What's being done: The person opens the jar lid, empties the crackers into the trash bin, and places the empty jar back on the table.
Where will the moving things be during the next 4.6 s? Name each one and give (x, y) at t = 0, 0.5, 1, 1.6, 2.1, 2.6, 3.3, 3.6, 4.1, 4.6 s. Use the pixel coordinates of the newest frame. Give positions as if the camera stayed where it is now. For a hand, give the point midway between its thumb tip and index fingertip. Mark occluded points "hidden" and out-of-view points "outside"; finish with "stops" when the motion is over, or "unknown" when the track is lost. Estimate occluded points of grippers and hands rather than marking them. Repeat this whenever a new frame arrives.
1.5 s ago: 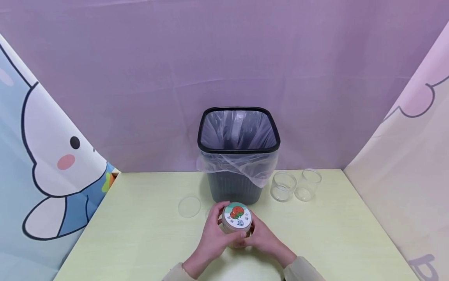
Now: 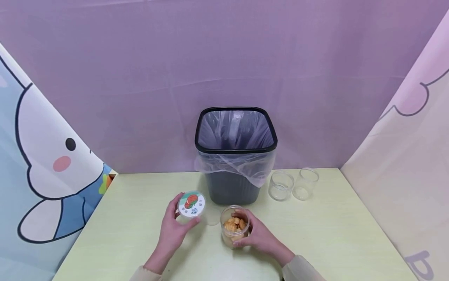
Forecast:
round jar lid with tomato label: (192, 205) (167, 201) (160, 205) (162, 207) stops
left hand: (189, 206) (165, 204) (156, 207) (156, 207) (163, 195) (181, 175) (200, 148) (203, 143) (205, 140) (205, 140)

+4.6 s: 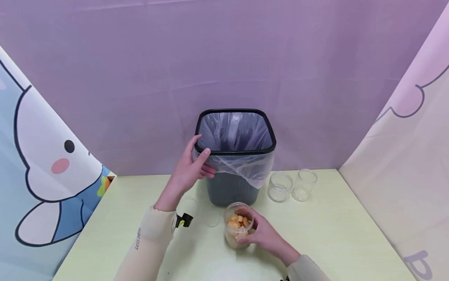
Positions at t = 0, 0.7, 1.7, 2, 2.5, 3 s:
clear plastic cracker jar: (239, 224) (264, 210) (298, 164) (298, 152) (293, 134) (285, 123)
bunch of orange crackers: (239, 225) (263, 211) (297, 166) (297, 154) (295, 136) (289, 126)
right hand: (235, 225) (261, 209) (294, 164) (296, 151) (290, 136) (286, 124)

